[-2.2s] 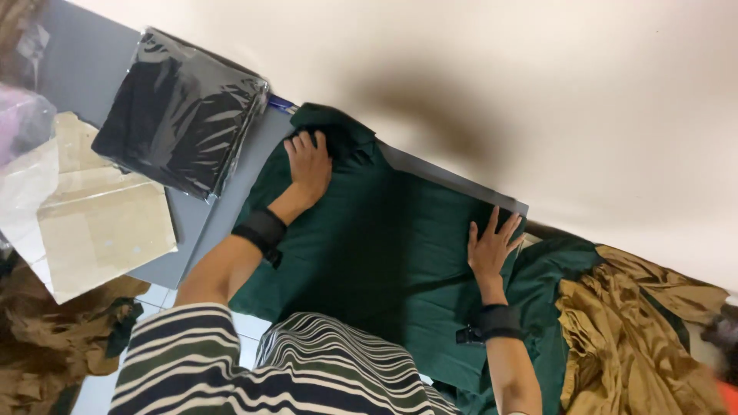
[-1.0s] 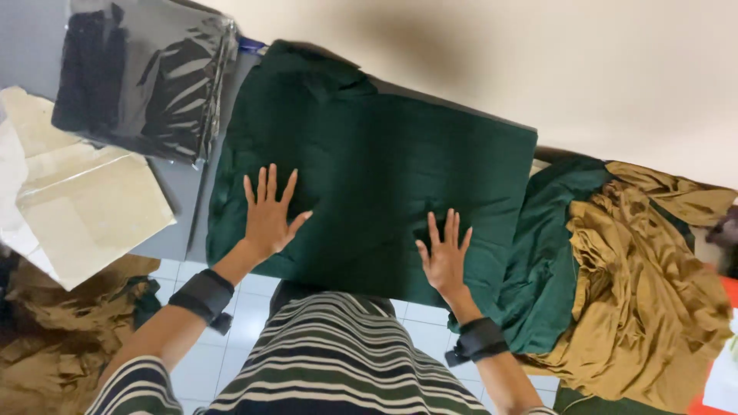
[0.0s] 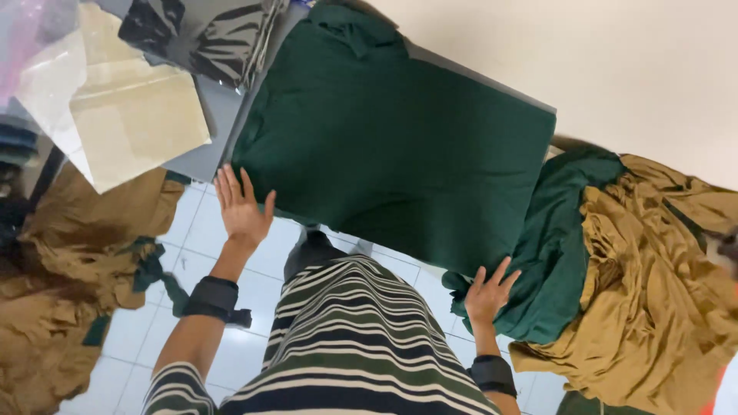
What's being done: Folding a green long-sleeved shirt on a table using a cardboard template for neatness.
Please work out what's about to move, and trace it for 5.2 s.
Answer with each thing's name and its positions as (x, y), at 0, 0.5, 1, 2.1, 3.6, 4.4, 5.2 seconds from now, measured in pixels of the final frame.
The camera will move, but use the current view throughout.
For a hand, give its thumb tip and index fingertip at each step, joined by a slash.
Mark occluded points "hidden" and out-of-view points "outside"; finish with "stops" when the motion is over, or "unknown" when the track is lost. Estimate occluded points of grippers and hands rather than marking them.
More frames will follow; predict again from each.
green long-sleeved shirt: (394, 150) (398, 151) (418, 121) stops
cream cardboard template: (121, 110) (121, 110) (150, 98) (465, 170) (403, 172) (406, 163) (408, 163)
left hand: (271, 190)/(241, 165) (145, 154)/(77, 158) (152, 159)/(129, 169) (413, 253)/(420, 236) (319, 110)/(289, 76) (332, 190)/(320, 150) (302, 164)/(290, 172)
right hand: (480, 267)/(507, 257) (487, 296)/(509, 285) (470, 296)/(480, 286) (433, 246)/(435, 230) (504, 234)/(506, 229) (508, 232)/(506, 233) (516, 232)/(511, 227)

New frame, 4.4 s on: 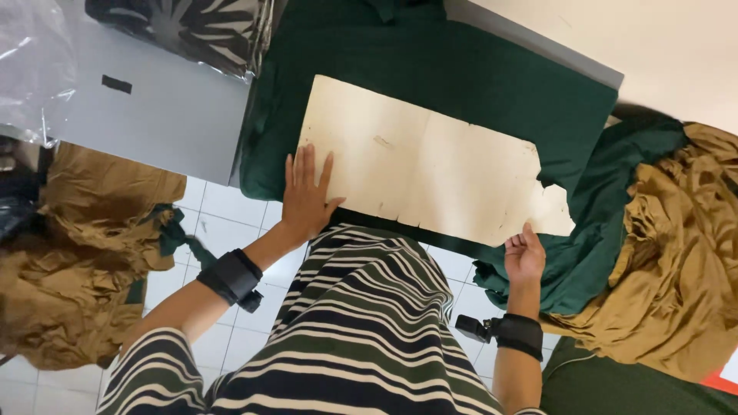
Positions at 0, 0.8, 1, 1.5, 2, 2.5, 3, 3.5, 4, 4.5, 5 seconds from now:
green long-sleeved shirt: (432, 110) (432, 110) (432, 110) (432, 110) (432, 110) (432, 110) (432, 110) (432, 110) (412, 162) (397, 159) (403, 146)
cream cardboard template: (424, 165) (427, 161) (433, 159) (437, 160) (441, 160) (435, 162) (434, 154) (434, 148) (432, 103) stops
left hand: (344, 194)/(330, 152) (310, 163)/(298, 172) (312, 161)/(299, 170) (315, 157)/(299, 161) (321, 160)/(303, 167) (317, 168)/(293, 175) (304, 147)/(295, 159) (277, 181)/(243, 178) (271, 152)/(262, 145) (244, 135)/(243, 148) (240, 141)/(232, 136)
right hand: (529, 224)/(527, 225) (538, 220)/(532, 215) (555, 218)/(554, 210) (553, 219)/(552, 219) (557, 220)/(554, 220) (552, 219)/(551, 224) (559, 216)/(556, 221) (563, 207)/(561, 212) (522, 206)/(519, 198) (520, 216)/(528, 219) (521, 213)/(529, 209)

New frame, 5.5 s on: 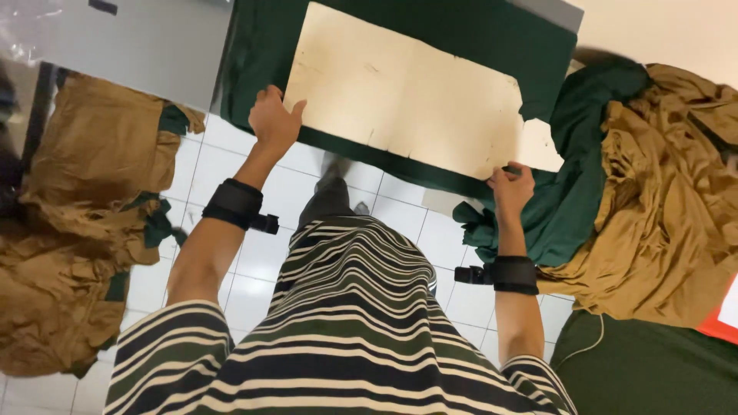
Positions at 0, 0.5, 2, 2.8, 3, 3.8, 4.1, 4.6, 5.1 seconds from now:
green long-sleeved shirt: (415, 40) (411, 84) (414, 80) (430, 55) (434, 50) (424, 89) (420, 110) (418, 129) (417, 125)
cream cardboard template: (409, 98) (418, 134) (416, 139) (420, 180) stops
left hand: (302, 111)/(281, 102) (308, 145)/(289, 142) (308, 129)/(287, 125) outside outside (276, 115)/(254, 105) (303, 51)/(280, 27) (258, 42)/(235, 9) (257, 25)/outside
right hand: (498, 174)/(507, 170) (495, 200)/(507, 200) (510, 184)/(520, 192) (555, 50)/(573, 18) (558, 45)/(565, 29) (522, 148)/(534, 145) (528, 155)/(554, 131) (554, 189)/(562, 190) (548, 170)/(560, 181)

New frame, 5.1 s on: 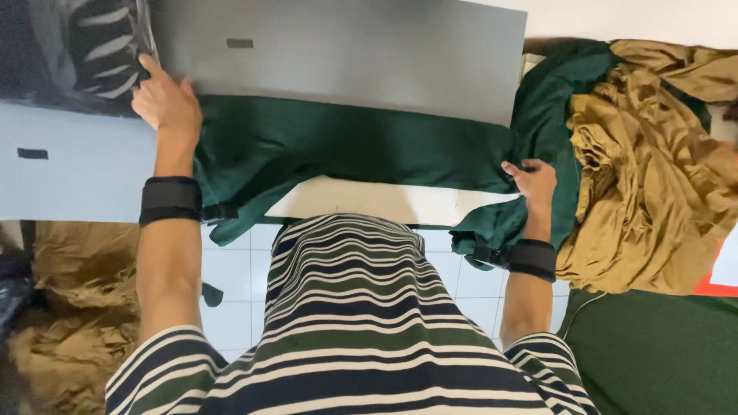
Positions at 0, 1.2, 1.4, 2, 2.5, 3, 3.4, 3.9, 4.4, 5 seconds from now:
green long-sleeved shirt: (357, 148) (361, 156) (355, 149) (355, 149) (326, 137) (288, 127) (318, 108) (300, 93) (303, 93) (339, 94)
left hand: (176, 85)/(134, 55) (182, 106)/(177, 89) (207, 103)/(196, 81) (256, 169)/(221, 143) (210, 213)/(197, 208) (180, 156)/(154, 144) (191, 178)/(170, 174) (159, 167)/(147, 156) (120, 35)/(95, 16) (236, 119)/(214, 102)
right hand: (507, 161)/(523, 169) (542, 130)/(551, 128) (539, 126)/(548, 127) (469, 171)/(504, 154) (453, 180)/(488, 163) (314, 164)/(317, 140) (248, 120)/(242, 85) (270, 140)/(268, 122) (243, 127)/(234, 97) (281, 114)/(273, 98)

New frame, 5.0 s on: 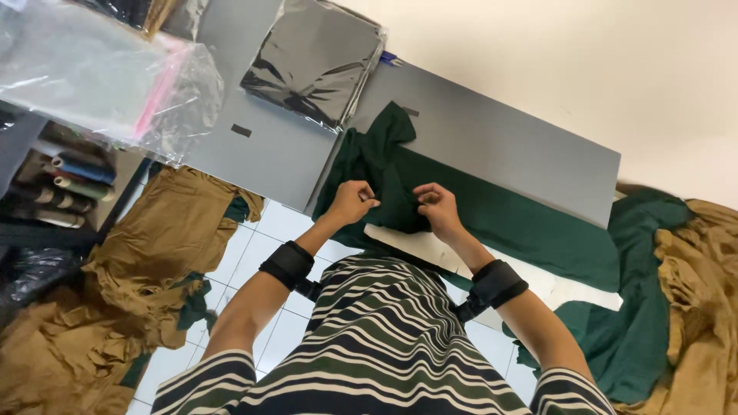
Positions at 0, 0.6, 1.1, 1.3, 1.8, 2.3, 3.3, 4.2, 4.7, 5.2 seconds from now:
green long-sleeved shirt: (473, 210) (474, 212) (477, 208) (476, 212) (453, 211) (464, 212) (463, 212) (453, 224) (458, 230) (476, 241)
cream cardboard template: (438, 249) (438, 249) (438, 249) (438, 249) (438, 249) (438, 249) (438, 249) (438, 249) (438, 249) (513, 293)
left hand: (379, 203)/(366, 185) (370, 188)/(364, 200) (358, 217)/(346, 208) (373, 220)/(365, 207) (374, 225)/(374, 212) (380, 213)/(369, 215) (375, 186)/(379, 164) (353, 147)/(345, 134) (352, 140)/(352, 118) (345, 141)/(347, 137)
right hand: (416, 210)/(415, 196) (420, 179)/(412, 186) (439, 163)/(424, 166) (423, 180)/(417, 179) (482, 166)/(461, 151) (557, 216)/(539, 198) (606, 265)/(594, 245) (559, 281)/(560, 280) (585, 250)/(599, 235) (608, 246)/(613, 243)

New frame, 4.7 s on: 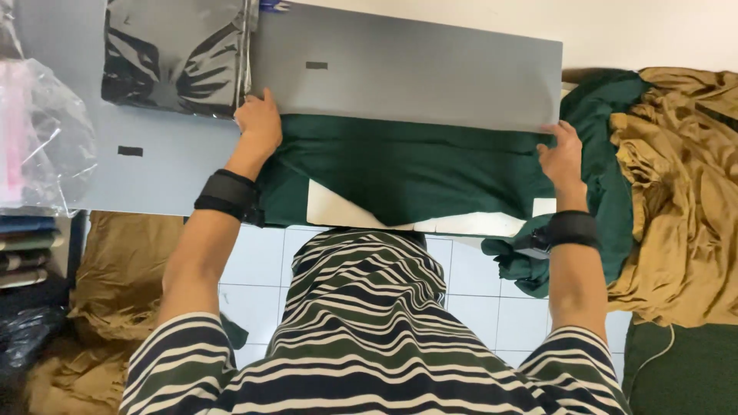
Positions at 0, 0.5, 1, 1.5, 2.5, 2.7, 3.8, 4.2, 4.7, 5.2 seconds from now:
green long-sleeved shirt: (409, 175) (430, 179) (432, 164) (436, 158) (441, 164) (441, 164) (439, 158) (438, 155) (445, 163) (443, 171)
cream cardboard template: (438, 222) (471, 219) (464, 173) (461, 174) (458, 185) stops
left hand: (268, 124)/(258, 101) (262, 128)/(263, 123) (263, 97)/(265, 84) (282, 80)/(247, 65) (270, 91)/(287, 66) (274, 95)/(286, 85) (324, 116)/(283, 117) (318, 112)/(286, 104) (344, 133)/(307, 123) (324, 140)/(289, 130)
right hand: (537, 149)/(545, 130) (559, 136)/(564, 132) (563, 105)/(567, 105) (579, 99)/(583, 104) (588, 105)/(577, 112) (586, 109)/(584, 109) (595, 117)/(602, 123) (594, 129)/(597, 125) (579, 144)/(584, 139) (569, 157)/(592, 144)

